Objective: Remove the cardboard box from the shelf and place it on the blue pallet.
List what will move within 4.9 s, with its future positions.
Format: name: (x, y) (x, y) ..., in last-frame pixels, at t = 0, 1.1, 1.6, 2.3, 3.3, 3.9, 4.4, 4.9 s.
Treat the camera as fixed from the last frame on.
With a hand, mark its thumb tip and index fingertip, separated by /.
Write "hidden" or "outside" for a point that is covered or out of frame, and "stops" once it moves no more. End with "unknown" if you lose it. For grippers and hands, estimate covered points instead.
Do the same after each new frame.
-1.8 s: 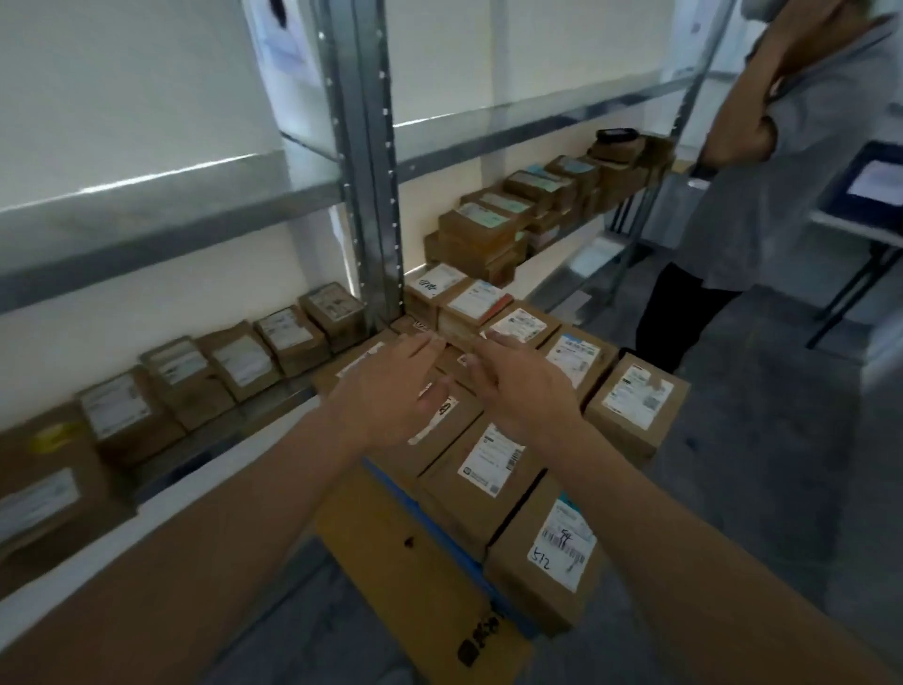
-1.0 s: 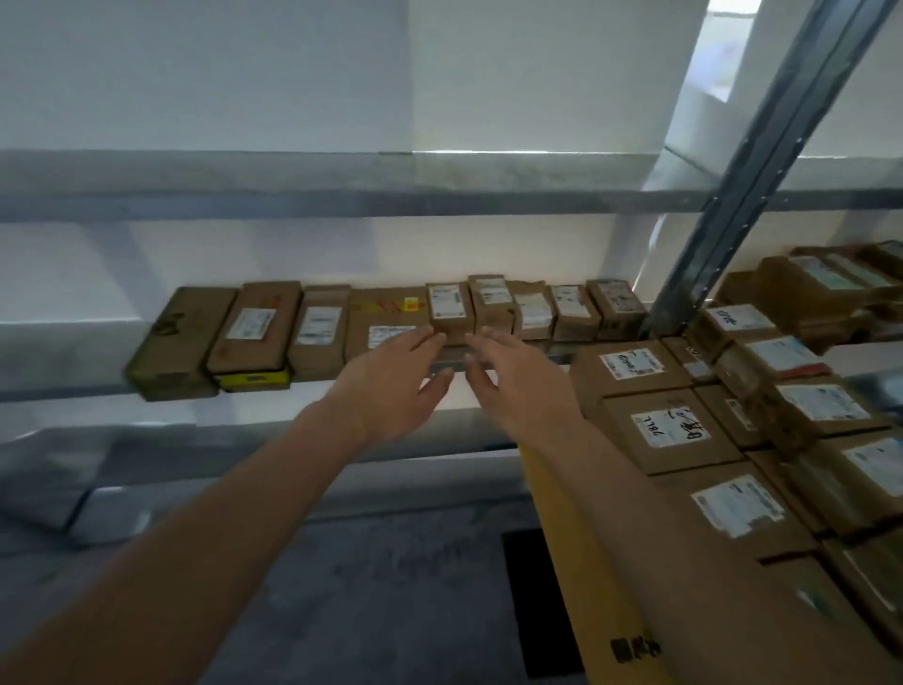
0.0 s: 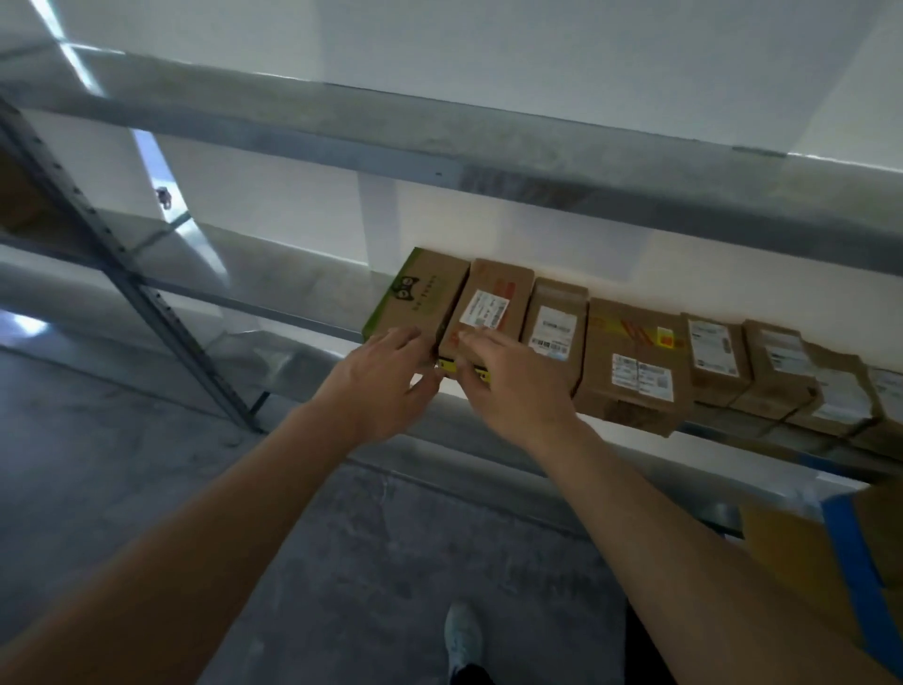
cardboard box with green stripe and cat logo: (418, 299) (418, 299) (415, 294) (409, 295) (405, 273) (456, 293) (644, 380) outside
left hand: (436, 369)/(430, 352) (379, 319)/(389, 304) (380, 325)/(392, 307) (377, 329)/(386, 309) (368, 322)/(380, 277) (394, 342)/(429, 289) (570, 427)/(613, 366) (812, 512)/(852, 448)
right hand: (461, 355)/(460, 333) (403, 318)/(414, 309) (392, 323)/(413, 310) (384, 325)/(411, 311) (376, 313)/(415, 290) (402, 336)/(462, 315) (582, 424)/(657, 413) (836, 518)/outside

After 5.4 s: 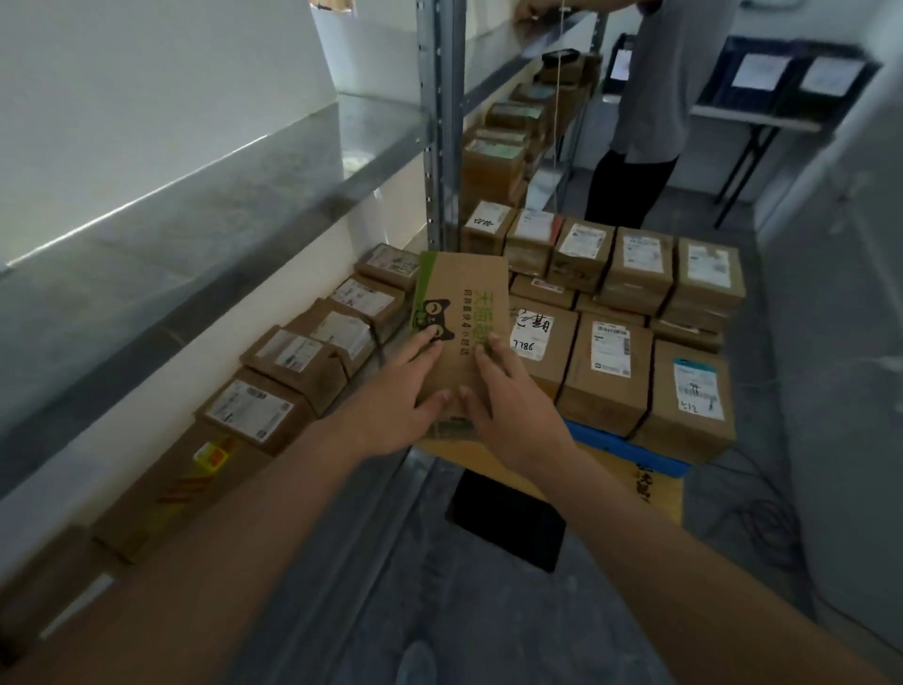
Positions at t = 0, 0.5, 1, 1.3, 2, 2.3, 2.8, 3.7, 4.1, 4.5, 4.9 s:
cardboard box with green stripe and cat logo: (460, 328) (472, 301) (477, 290) stops
left hand: (452, 388)/(438, 337) (451, 329)/(448, 294) (461, 311)/(459, 279) (458, 307)/(459, 277) (451, 303)/(453, 274) (451, 301)/(453, 273) (452, 274)/(445, 259) (379, 311)/(374, 305) (308, 368)/(299, 350) (241, 429)/(215, 417) (124, 595)/(77, 597)
right hand: (462, 385)/(481, 342) (462, 330)/(480, 302) (472, 311)/(484, 292) (472, 307)/(484, 287) (464, 306)/(474, 284) (466, 303)/(474, 282) (473, 283)/(472, 262) (397, 296)/(402, 285) (330, 356)/(331, 336) (256, 410)/(260, 395) (148, 564)/(147, 546)

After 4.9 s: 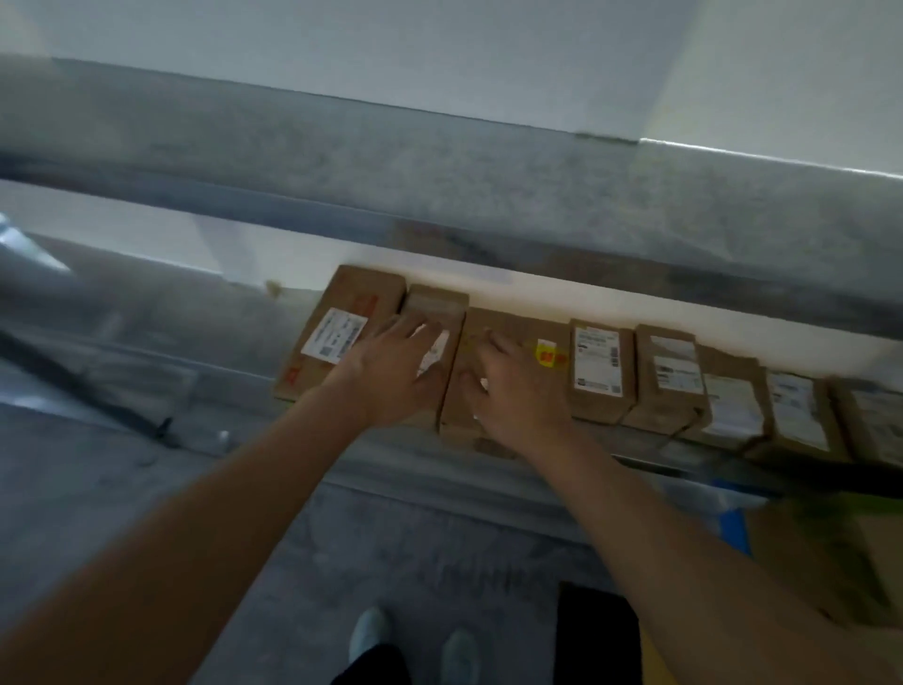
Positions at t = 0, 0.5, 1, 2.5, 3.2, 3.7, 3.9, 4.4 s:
cardboard box with red print and yellow edge: (339, 332) (339, 332) (339, 332) (266, 350) (257, 406) (364, 571) (490, 672) outside
left hand: (443, 367)/(434, 336) (311, 392)/(316, 351) (279, 400)/(298, 360) (212, 427)/(236, 363) (156, 490)/(215, 403) (239, 644)/(304, 553) outside/(429, 646) outside
right hand: (464, 368)/(473, 357) (338, 379)/(354, 346) (312, 382)/(335, 362) (226, 433)/(268, 370) (167, 512)/(241, 444) outside/(348, 661) outside outside

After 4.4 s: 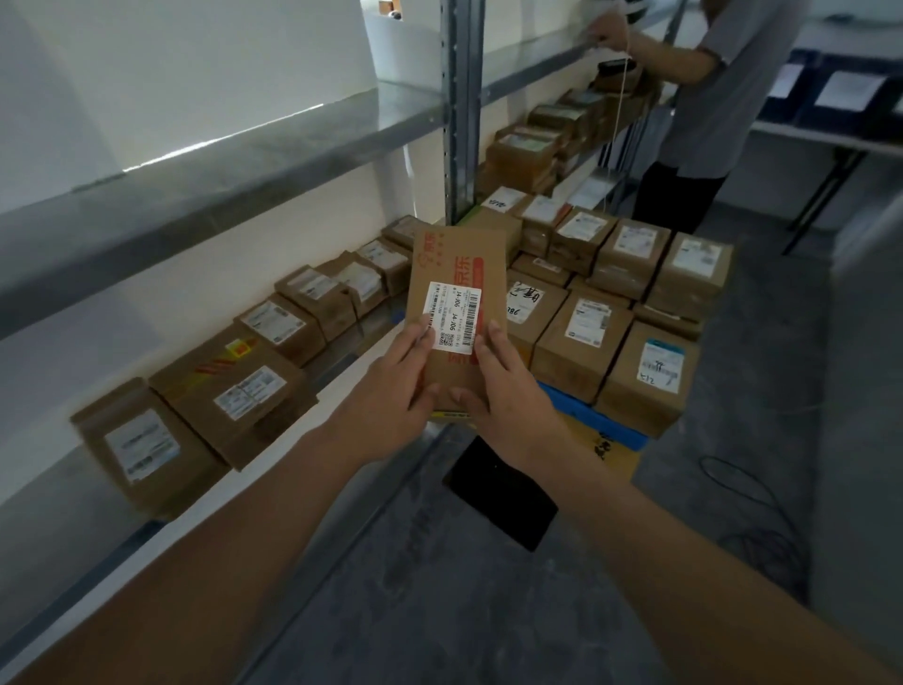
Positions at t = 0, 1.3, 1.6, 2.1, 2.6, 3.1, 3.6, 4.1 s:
cardboard box with red print and yellow edge: (456, 315) (534, 269) (535, 271) (527, 269) stops
left hand: (437, 384)/(430, 324) (510, 291)/(516, 260) (512, 289)/(517, 263) (506, 283)/(511, 259) (503, 283)/(508, 262) (498, 281)/(503, 260) (499, 274)/(503, 254) (483, 244)/(481, 249)
right hand: (455, 385)/(483, 327) (520, 292)/(546, 269) (522, 292)/(543, 272) (513, 285)/(534, 267) (508, 293)/(528, 269) (507, 292)/(524, 270) (512, 282)/(520, 268) (495, 246)/(503, 233)

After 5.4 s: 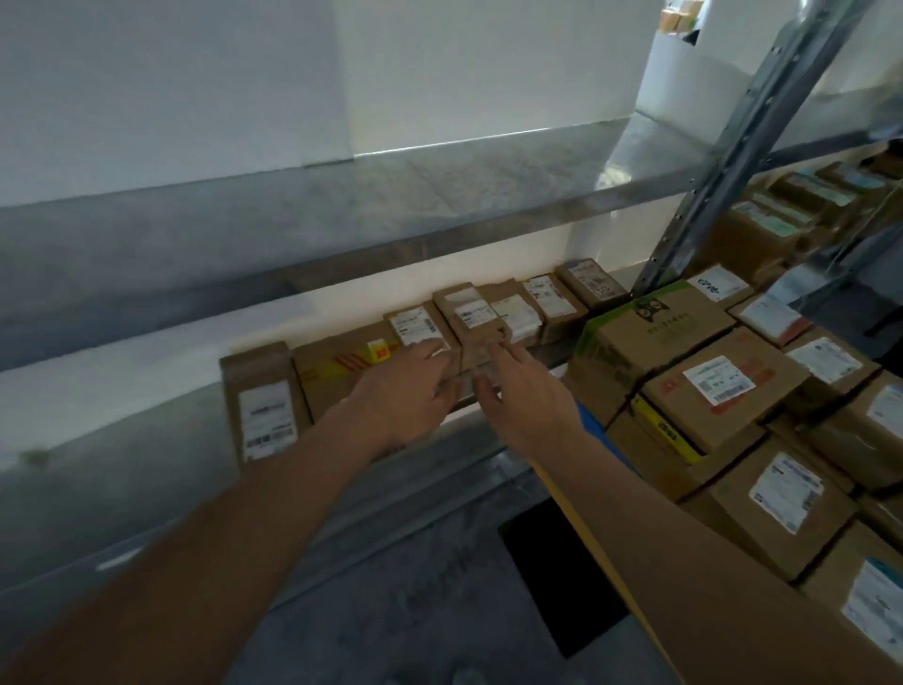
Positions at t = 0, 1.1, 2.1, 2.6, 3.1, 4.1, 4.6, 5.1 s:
narrow cardboard box with white barcode label: (264, 412) (264, 412) (246, 420) (242, 427) (216, 432) (288, 427) (401, 472) (641, 507)
left hand: (454, 380)/(449, 377) (224, 493)/(226, 460) (225, 486)/(230, 451) (228, 479)/(224, 442) (200, 494)/(198, 455) (250, 500)/(261, 441) (351, 537)/(366, 472) (580, 560)/(596, 495)
right hand: (478, 374)/(486, 353) (276, 476)/(281, 444) (255, 464)/(264, 432) (253, 474)/(259, 436) (228, 491)/(235, 440) (278, 517)/(305, 449) (367, 567)/(431, 499) (610, 603)/(679, 547)

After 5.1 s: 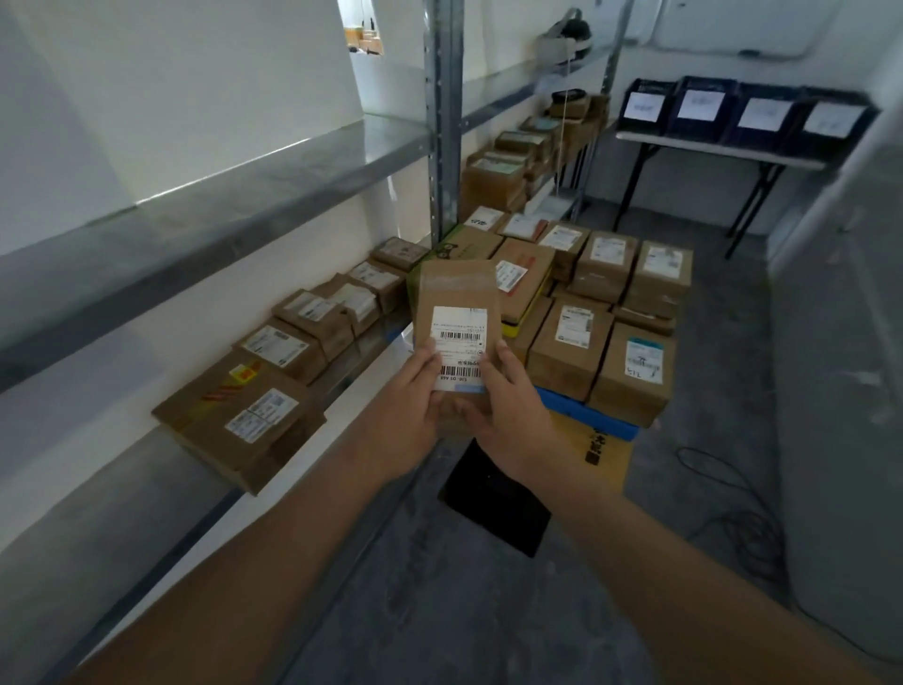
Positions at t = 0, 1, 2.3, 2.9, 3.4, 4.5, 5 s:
narrow cardboard box with white barcode label: (459, 342) (564, 296) (560, 312) stops
left hand: (439, 391)/(432, 352) (543, 309)/(547, 286) (548, 311)/(550, 300) (544, 311)/(551, 298) (536, 290)/(540, 285) (418, 286)/(398, 282) (297, 377)/(285, 368)
right hand: (461, 398)/(486, 350) (555, 316)/(579, 297) (556, 321)/(569, 305) (559, 321)/(571, 305) (550, 297)/(559, 284) (433, 283)/(429, 287) (321, 352)/(317, 350)

